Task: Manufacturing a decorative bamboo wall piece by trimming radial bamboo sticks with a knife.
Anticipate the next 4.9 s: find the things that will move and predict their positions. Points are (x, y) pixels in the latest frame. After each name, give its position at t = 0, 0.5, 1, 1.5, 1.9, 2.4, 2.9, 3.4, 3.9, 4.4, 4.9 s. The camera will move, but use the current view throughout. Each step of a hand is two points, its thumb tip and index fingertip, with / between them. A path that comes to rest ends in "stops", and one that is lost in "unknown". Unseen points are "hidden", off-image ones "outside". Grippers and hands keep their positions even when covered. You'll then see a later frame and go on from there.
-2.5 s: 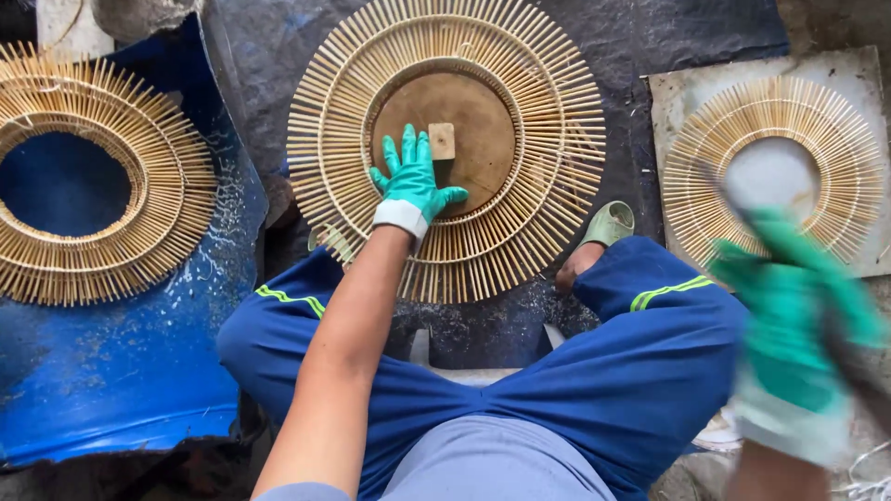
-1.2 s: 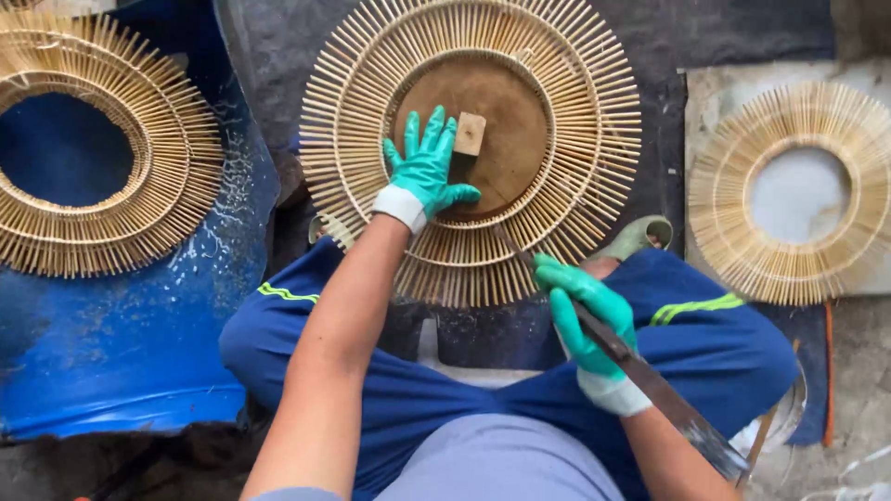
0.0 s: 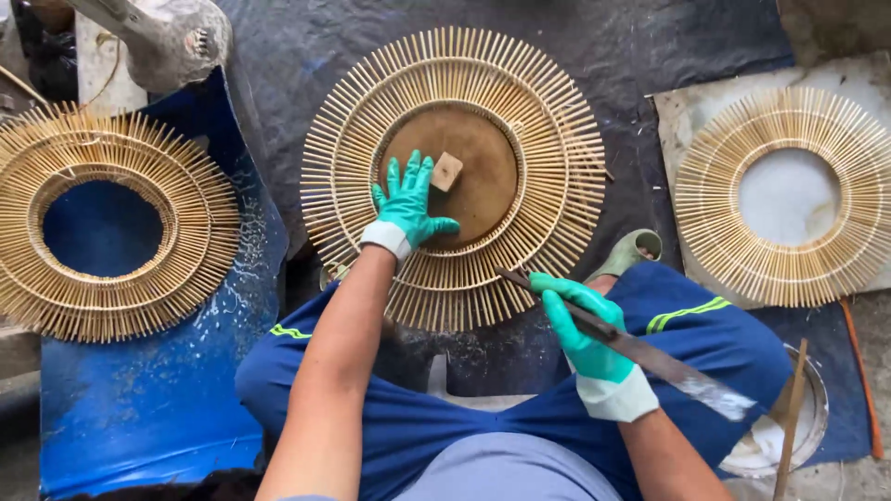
long dark metal knife: (626, 345) (598, 308) (595, 338) (592, 333) (587, 336) (583, 319) (588, 310) stops
left hand: (454, 231)/(425, 157) (457, 224)/(414, 159) (451, 225)/(416, 156) (463, 224)/(412, 163) (453, 226)/(417, 158) (467, 218)/(414, 159) (457, 222)/(421, 151) (471, 221)/(419, 160) (461, 223)/(424, 155) (472, 228)/(431, 163) (464, 225)/(435, 156)
right hand: (550, 298)/(544, 280) (602, 279)/(601, 253) (589, 298)/(583, 283) (589, 290)/(582, 283) (586, 298)/(580, 290) (587, 289)/(583, 276) (588, 284)/(583, 277) (587, 285)/(584, 275) (588, 290)/(585, 277) (595, 283)/(593, 274) (594, 284)/(591, 276)

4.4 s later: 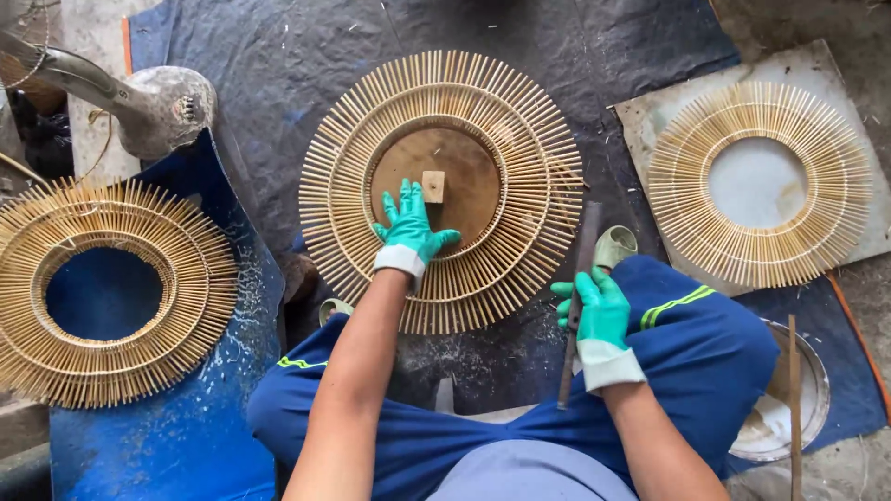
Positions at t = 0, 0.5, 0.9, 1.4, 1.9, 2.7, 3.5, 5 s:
round bamboo sunburst frame on wooden disc: (440, 191) (439, 183) (440, 193) (438, 188) (439, 186) (440, 197) (428, 183) (427, 173)
long dark metal knife: (578, 303) (579, 305) (585, 326) (582, 315) (578, 310) (579, 331) (586, 309) (615, 307)
left hand: (458, 240)/(412, 183) (450, 238)/(415, 177) (448, 238)/(416, 174) (458, 232)/(409, 174) (462, 229)/(408, 177) (450, 241)/(414, 179) (475, 239)/(456, 206) (467, 248)/(461, 216)
right hand: (581, 278)/(578, 269) (580, 278)/(577, 271) (577, 290)/(573, 283) (575, 286)/(571, 280) (575, 285)/(571, 279) (577, 292)/(573, 279) (525, 287)/(523, 262) (541, 285)/(540, 265)

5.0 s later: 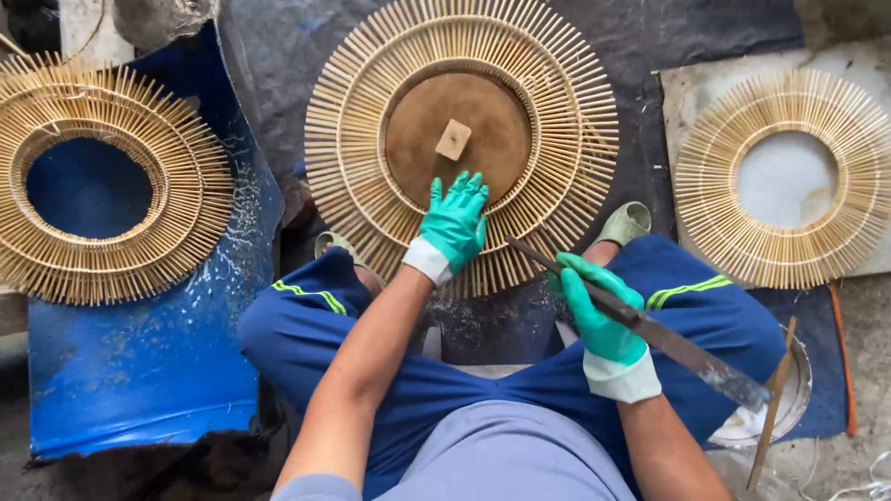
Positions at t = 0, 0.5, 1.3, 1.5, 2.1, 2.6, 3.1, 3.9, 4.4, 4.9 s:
long dark metal knife: (638, 321) (616, 322) (631, 318) (641, 322) (659, 313) (652, 317) (630, 296) (615, 270) (606, 295) (599, 309)
left hand: (487, 227)/(487, 192) (493, 221)/(493, 192) (480, 235)/(485, 208) (474, 237)/(480, 213) (497, 229)/(481, 185) (461, 224)/(462, 190) (474, 198)/(439, 140) (481, 201)/(445, 135) (495, 191)/(444, 136) (488, 196)/(446, 136)
right hand: (564, 284)/(568, 263) (542, 283)/(544, 263) (570, 286)/(572, 267) (576, 286)/(578, 266) (590, 264)/(595, 239) (587, 267)/(590, 248) (633, 263)/(629, 241) (625, 242)/(605, 232) (619, 266)/(600, 261) (610, 279)/(581, 287)

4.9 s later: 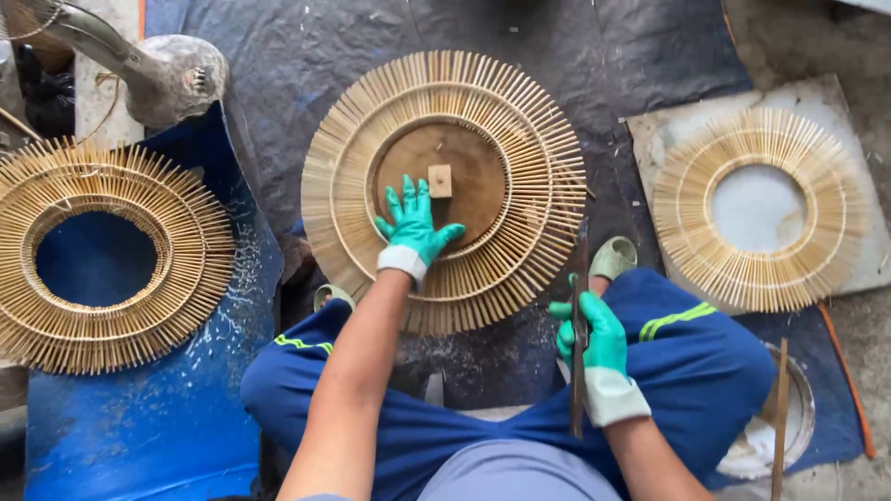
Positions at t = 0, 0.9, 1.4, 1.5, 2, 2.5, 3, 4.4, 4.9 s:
round bamboo sunburst frame on wooden disc: (444, 191) (443, 195) (447, 202) (443, 199) (445, 200) (439, 189) (444, 195) (437, 212) (432, 194)
long dark metal knife: (579, 331) (575, 335) (573, 347) (567, 349) (592, 362) (640, 326) (591, 327) (604, 347) (592, 336)
left hand: (462, 235)/(416, 185) (465, 234)/(415, 183) (458, 241)/(422, 189) (466, 235)/(419, 193) (456, 243)/(411, 188) (482, 252)/(447, 211) (472, 260)/(450, 220) (439, 279)/(437, 240) (478, 251)/(468, 220)
right hand: (585, 301)/(560, 312) (579, 295)/(556, 308) (577, 309)/(553, 318) (578, 313)/(559, 303) (598, 302)/(579, 301) (559, 303)/(552, 279) (527, 302)/(521, 282) (539, 309)/(538, 290) (529, 302)/(526, 282)

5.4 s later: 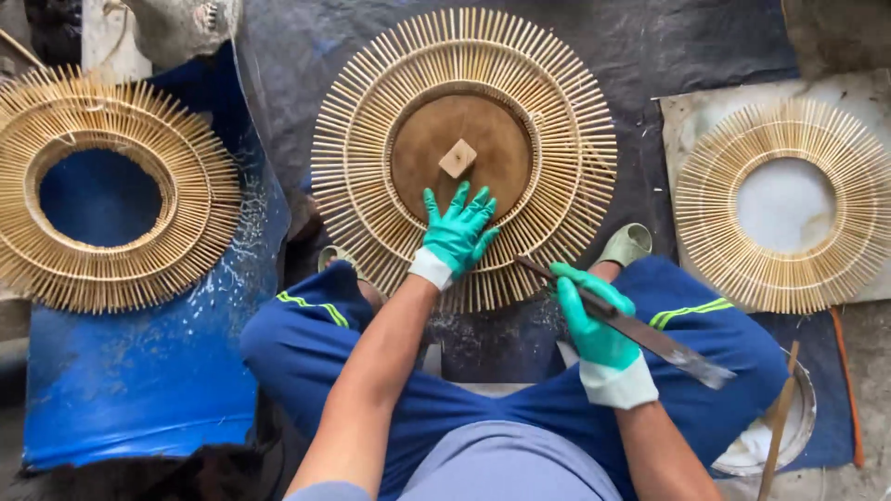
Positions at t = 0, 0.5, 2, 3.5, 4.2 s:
long dark metal knife: (624, 321) (630, 316) (604, 298) (577, 304) (599, 291)
left hand: (496, 224)/(494, 191) (509, 209)/(504, 177) (480, 208)/(431, 145) (478, 201)/(438, 136) (480, 204)/(443, 136)
right hand: (565, 282)/(565, 263) (566, 277)/(566, 257) (610, 253)/(586, 248) (588, 275)/(577, 258) (608, 260)/(579, 281)

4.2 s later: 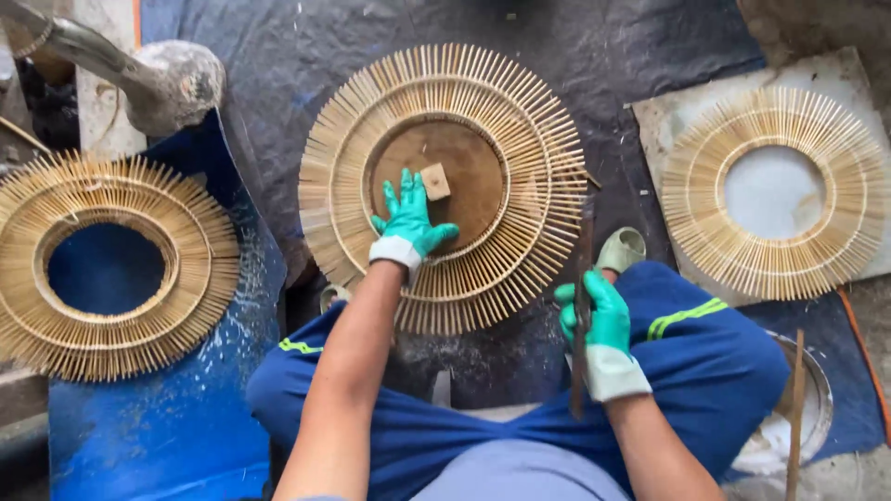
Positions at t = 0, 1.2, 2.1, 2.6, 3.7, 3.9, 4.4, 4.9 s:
long dark metal knife: (582, 309) (576, 304) (597, 366) (850, 409) (623, 155) (621, 168) (720, 234) (636, 279)
flat bamboo stick: (795, 415) (795, 415) (795, 415) (795, 415) (617, 190) (620, 190) (596, 214) (490, 263)
left hand: (456, 239)/(413, 180) (463, 232)/(411, 178) (464, 237)/(410, 181) (445, 244)/(411, 202) (430, 248)/(383, 209) (429, 250)/(383, 207) (433, 238)/(387, 201) (440, 244)/(388, 193)
right hand: (585, 277)/(561, 302) (582, 271)/(563, 290) (607, 297)/(591, 314) (828, 385)/(818, 389) (614, 202)/(624, 206) (616, 203)/(628, 210) (660, 203)/(649, 190) (551, 256)/(543, 247)

